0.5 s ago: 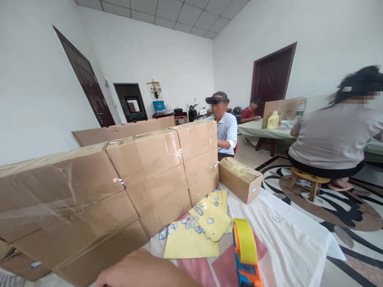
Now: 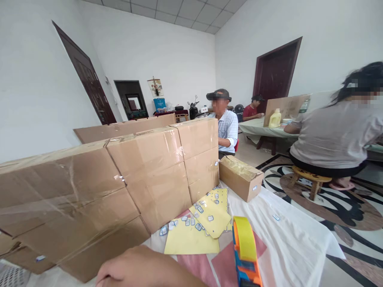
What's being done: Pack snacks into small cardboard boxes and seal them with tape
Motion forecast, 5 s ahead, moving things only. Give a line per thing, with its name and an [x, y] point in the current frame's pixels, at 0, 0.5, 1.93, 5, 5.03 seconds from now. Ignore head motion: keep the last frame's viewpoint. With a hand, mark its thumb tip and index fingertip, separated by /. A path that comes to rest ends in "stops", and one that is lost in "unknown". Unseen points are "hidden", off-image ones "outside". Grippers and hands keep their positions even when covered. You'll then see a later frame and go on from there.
small white and blue label sticker: hidden hidden hidden [177, 244] [174, 254]
right hand: outside [106, 266]/[101, 277] [131, 251]/[137, 247] [175, 241]/[176, 241] [173, 247]/[175, 245]

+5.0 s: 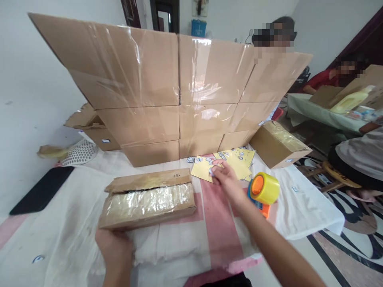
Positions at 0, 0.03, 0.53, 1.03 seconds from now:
small cardboard box with taped top: [150, 200] [149, 200] [138, 202] [138, 202]
small white and blue label sticker: [212, 171] [208, 175] [195, 189] [195, 191]
right hand: [212, 168]/[210, 168] [210, 171]/[209, 170] [196, 187]/[196, 186] [196, 187]/[194, 194]

